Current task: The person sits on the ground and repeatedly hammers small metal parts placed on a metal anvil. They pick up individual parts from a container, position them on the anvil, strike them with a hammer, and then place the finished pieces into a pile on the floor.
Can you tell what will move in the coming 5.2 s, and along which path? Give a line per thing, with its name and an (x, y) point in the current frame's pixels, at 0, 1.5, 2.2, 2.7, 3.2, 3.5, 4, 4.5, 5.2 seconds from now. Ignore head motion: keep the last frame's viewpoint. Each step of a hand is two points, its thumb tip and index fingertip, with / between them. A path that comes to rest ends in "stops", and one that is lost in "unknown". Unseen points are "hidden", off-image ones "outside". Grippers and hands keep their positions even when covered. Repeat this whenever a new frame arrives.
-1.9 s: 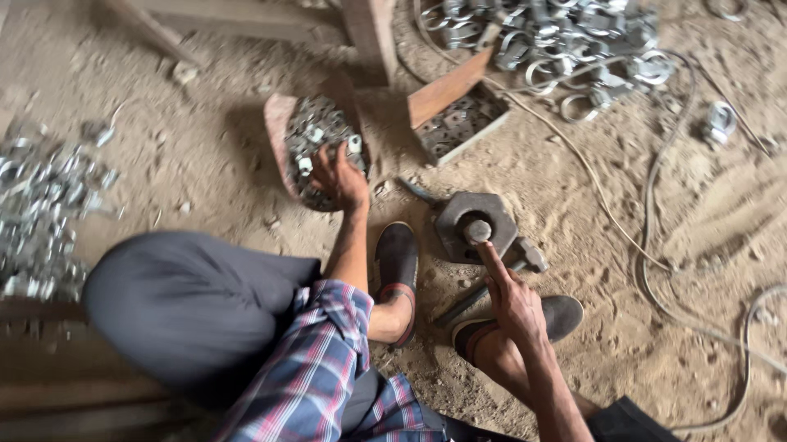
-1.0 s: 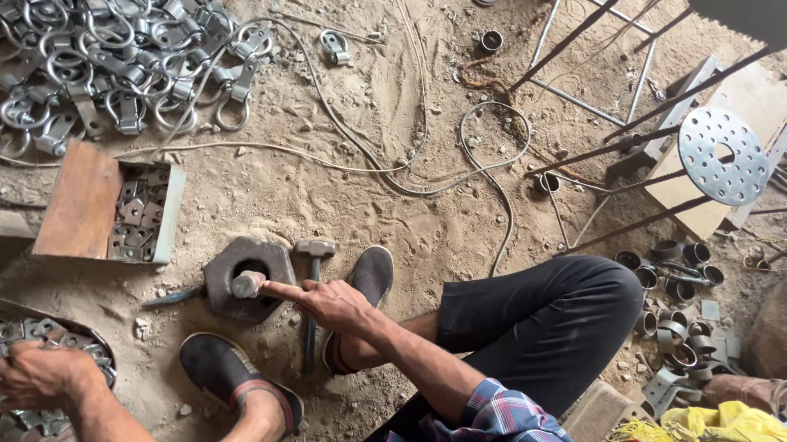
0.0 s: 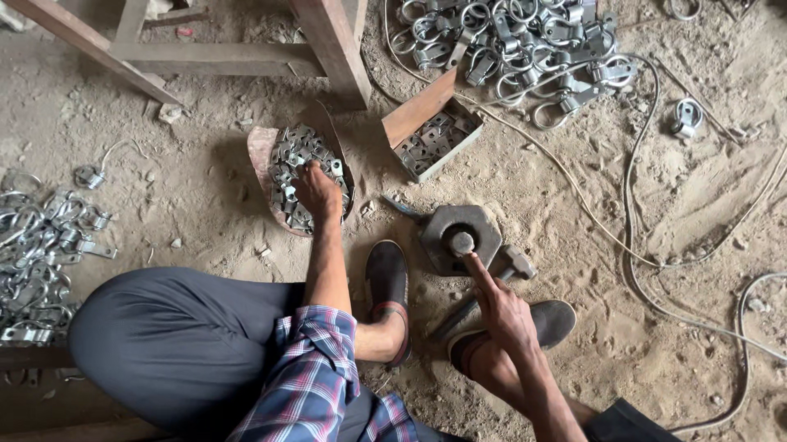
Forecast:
small metal plate with hole: hidden (330, 170) (330, 173) (298, 165) (305, 156) (310, 151) (350, 130) (432, 192) (451, 213)
left hand: (323, 179)/(317, 167) (335, 171)/(329, 167) (307, 158)/(308, 163) (306, 165)/(297, 167) (299, 161)/(297, 161) (321, 152)/(299, 146) (362, 140)/(339, 119) (439, 201)/(429, 180) (453, 227)/(449, 200)

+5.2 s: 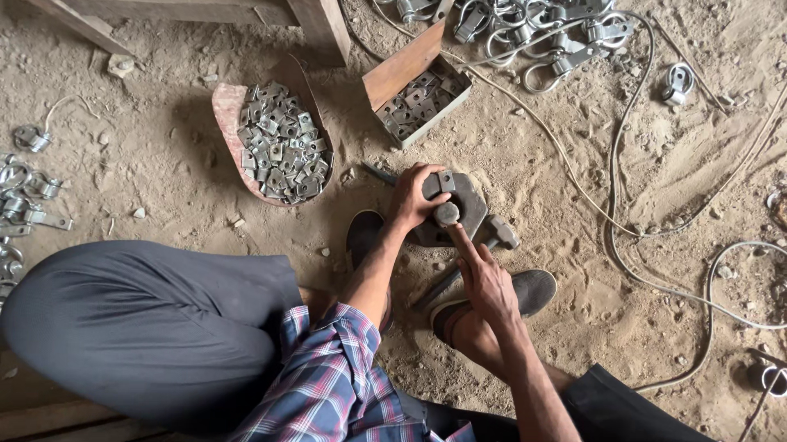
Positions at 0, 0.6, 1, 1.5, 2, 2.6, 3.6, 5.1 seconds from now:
wooden-handled ball-peen hammer: (456, 232) (484, 187) (458, 186) (457, 187) (468, 211) (473, 213) (469, 209) (473, 195)
small metal plate with hole: (446, 182) (441, 182) (435, 182) (427, 182) (440, 179) (439, 175) (436, 172) (434, 183)
left hand: (449, 197)/(444, 168) (425, 190)/(426, 161) (416, 180)/(407, 142) (427, 194)/(430, 167) (436, 196)/(436, 163) (433, 191)/(434, 160) (431, 186)/(433, 158) (412, 189)/(410, 155)
right hand: (460, 260)/(460, 224) (478, 216)/(487, 181) (456, 215)/(464, 182) (454, 226)/(457, 181) (470, 244)/(475, 203) (471, 243)/(481, 207) (468, 242)/(476, 202) (466, 225)/(476, 191)

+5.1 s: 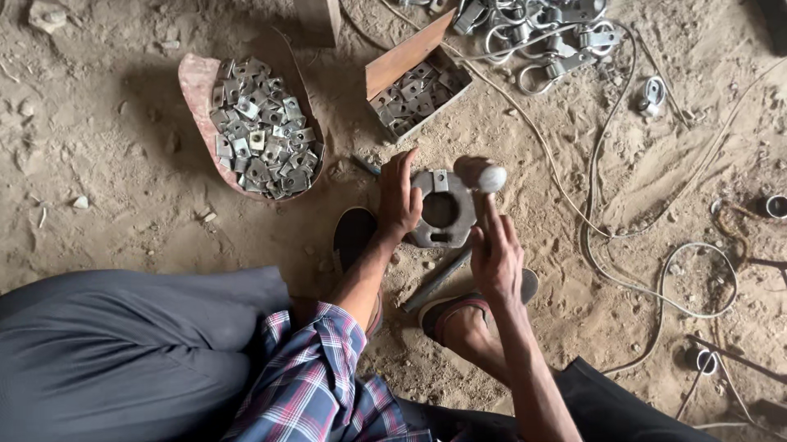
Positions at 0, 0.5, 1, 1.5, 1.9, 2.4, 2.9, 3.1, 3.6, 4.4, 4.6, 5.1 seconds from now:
wooden-handled ball-peen hammer: (487, 199) (446, 183) (488, 223) (483, 227) (476, 233) stops
left hand: (414, 185)/(415, 148) (410, 183)/(416, 144) (419, 191)/(437, 174) (434, 194)/(438, 172) (435, 195)/(441, 167) (442, 194)/(436, 177) (436, 194)/(440, 162) (433, 192)/(438, 159) stops
right hand: (477, 229)/(491, 195) (446, 218)/(450, 178) (481, 252)/(490, 217) (480, 259)/(491, 223) (477, 262)/(481, 227) stops

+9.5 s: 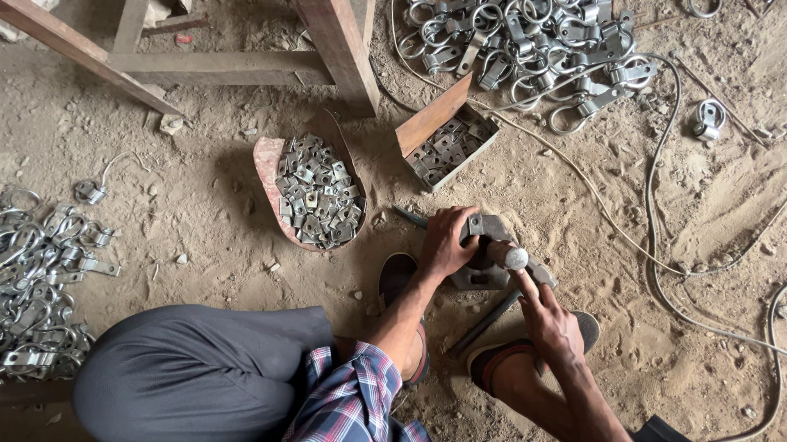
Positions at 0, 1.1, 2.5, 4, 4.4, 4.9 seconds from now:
wooden-handled ball-peen hammer: (520, 275) (495, 230) (521, 261) (533, 265) (538, 262) (552, 313)
small metal plate with hole: (475, 223) hidden (476, 223) (495, 229) stops
left hand: (477, 236)/(474, 207) (448, 223)/(447, 189) (475, 232)/(465, 220) (495, 240)/(497, 220) (493, 237)/(493, 216) (493, 241)/(491, 215)
right hand: (523, 303)/(521, 270) (501, 257)/(504, 224) (518, 292)/(522, 256) (549, 301)/(536, 258) (545, 294)/(540, 259) (542, 338)/(570, 301)

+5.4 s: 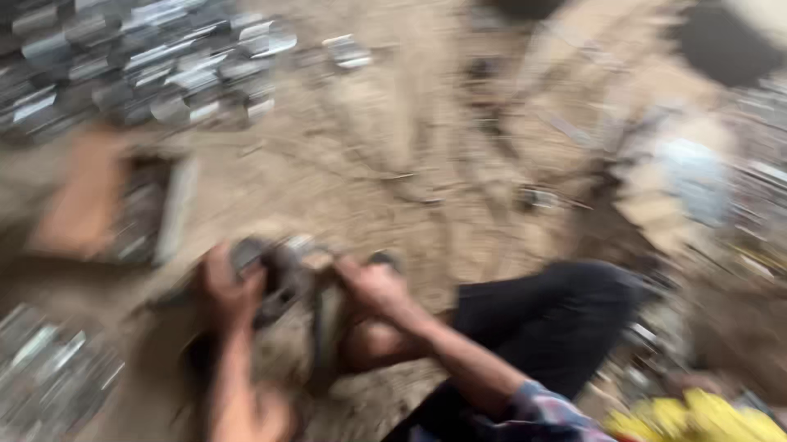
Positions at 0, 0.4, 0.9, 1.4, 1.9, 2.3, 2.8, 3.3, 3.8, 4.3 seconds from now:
wooden-handled ball-peen hammer: (320, 257) (290, 288) (263, 250) (246, 268) (311, 280) (305, 277) (264, 260) (263, 276) (311, 285) (313, 285)
small metal plate with hole: (245, 253) (220, 289) (227, 274) (227, 274) (227, 273) (229, 276) (227, 280) (214, 283) (217, 285) (223, 280)
left hand: (258, 270)/(228, 248) (229, 301)/(199, 271) (212, 293)/(179, 269) (226, 285)/(215, 264) (239, 280)/(212, 265) (221, 290)/(193, 267) (212, 296)/(173, 275) (229, 288)/(182, 270) (230, 286)/(212, 275) (236, 284)/(221, 287)
right hand: (351, 282)/(342, 264) (316, 312)/(292, 286) (280, 279)/(268, 249) (271, 292)/(243, 266) (325, 304)/(308, 276) (322, 296)/(305, 270) (281, 280)/(267, 261) (291, 298)/(264, 273) (328, 305)/(306, 279) (334, 308)/(309, 281)

